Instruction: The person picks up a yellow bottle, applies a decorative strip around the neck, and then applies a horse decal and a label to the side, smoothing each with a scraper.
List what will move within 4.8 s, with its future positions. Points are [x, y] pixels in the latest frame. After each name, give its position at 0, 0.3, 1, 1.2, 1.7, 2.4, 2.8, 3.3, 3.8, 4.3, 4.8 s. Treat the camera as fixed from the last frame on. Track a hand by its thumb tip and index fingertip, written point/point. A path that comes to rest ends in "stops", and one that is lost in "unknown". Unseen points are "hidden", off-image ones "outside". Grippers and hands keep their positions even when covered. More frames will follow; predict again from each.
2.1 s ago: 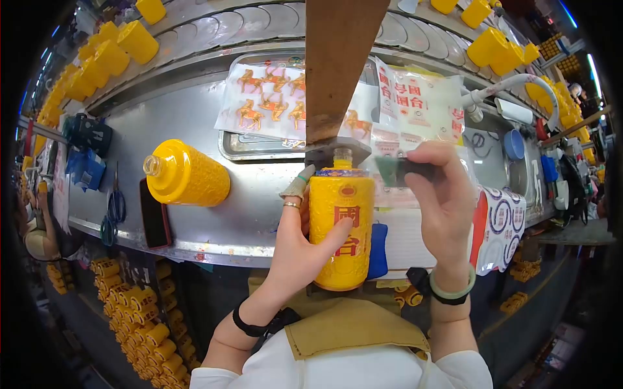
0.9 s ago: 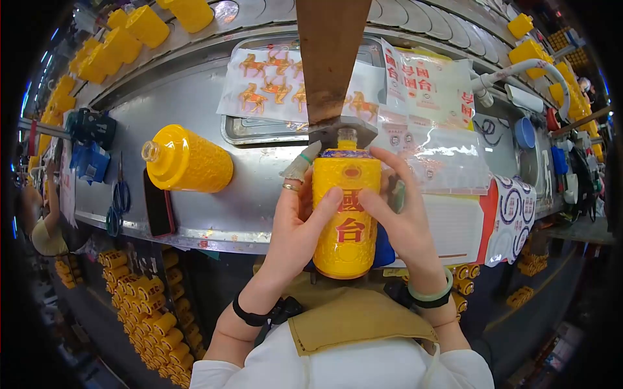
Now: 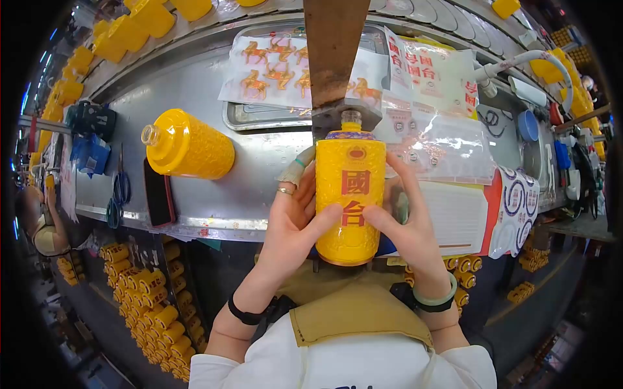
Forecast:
green and black scraper: [399, 204] [399, 204] [366, 196] [366, 253] [410, 192] [407, 198] [398, 205] [398, 205] [399, 206] [398, 206] [401, 194]
right hand: [361, 213]/[384, 155] [362, 213]/[385, 156] [397, 216]/[381, 199] [382, 269]/[371, 268] [408, 186]/[413, 166] [371, 200]/[390, 184] [364, 211]/[384, 193] [366, 211]/[382, 193] [365, 209]/[383, 194] [366, 210]/[383, 195] [410, 186]/[415, 157]

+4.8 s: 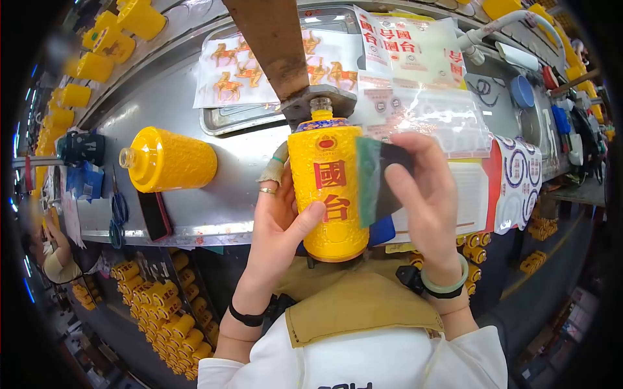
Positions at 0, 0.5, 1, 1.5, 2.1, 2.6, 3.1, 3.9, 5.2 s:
green and black scraper: [382, 181] [378, 172] [334, 245] [379, 151] [380, 158] [388, 173] [392, 167] [381, 167] [338, 163]
right hand: [391, 170]/[393, 138] [398, 170]/[383, 142] [347, 262]/[320, 252] [356, 160]/[365, 132] [339, 167]/[362, 148] [360, 172]/[366, 164] [366, 165]/[366, 163] [340, 169]/[362, 157] [370, 175]/[358, 173]

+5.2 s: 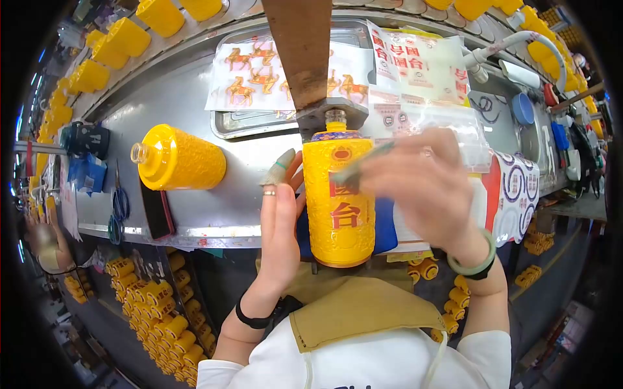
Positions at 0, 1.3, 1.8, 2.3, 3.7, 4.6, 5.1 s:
green and black scraper: [354, 173] [400, 193] [394, 195] [396, 196] [351, 214] [426, 171] [391, 170]
left hand: [280, 182]/[294, 153] [367, 221]/[330, 171] [365, 224]/[330, 177] [350, 218]/[314, 161] [257, 199]/[301, 157] [383, 263]/[358, 197] [320, 176]/[303, 140]
right hand: [382, 186]/[373, 183] [370, 206]/[382, 175] [360, 208]/[371, 175] [362, 220]/[374, 175] [366, 223]/[355, 193] [442, 163]/[447, 139] [357, 178]/[367, 141]

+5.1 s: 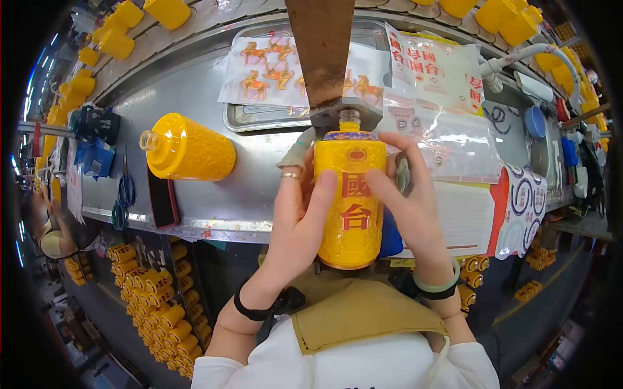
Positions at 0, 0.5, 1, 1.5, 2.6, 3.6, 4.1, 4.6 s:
green and black scraper: [402, 174] [401, 174] [399, 176] [347, 182] [431, 147] [423, 166] [421, 170] [415, 144]
left hand: [331, 175]/[316, 138] [338, 173]/[322, 130] [343, 180]/[325, 139] [279, 168]/[294, 142] [379, 251]/[364, 209] [379, 240]/[353, 188] [373, 233]/[349, 189] [361, 215]/[332, 177]
right hand: [368, 180]/[380, 143] [363, 181]/[376, 143] [361, 186]/[377, 140] [372, 201]/[350, 178] [434, 154]/[448, 133] [430, 171]/[441, 149] [428, 172]/[439, 150] [421, 146]/[422, 115]

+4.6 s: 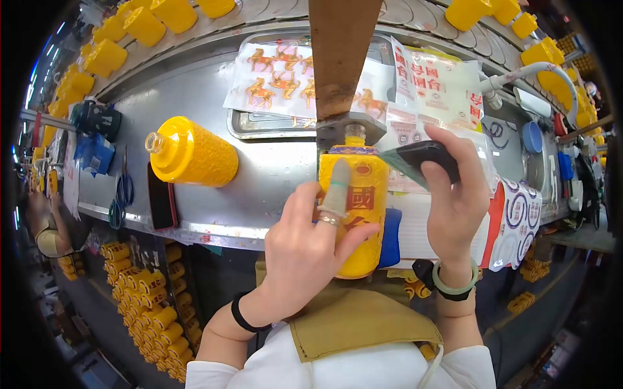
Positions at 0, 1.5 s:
green and black scraper: [419, 161] [441, 128]
left hand: [363, 227]/[337, 190] [306, 236]/[303, 183]
right hand: [424, 164]/[427, 134] [441, 130]/[454, 106]

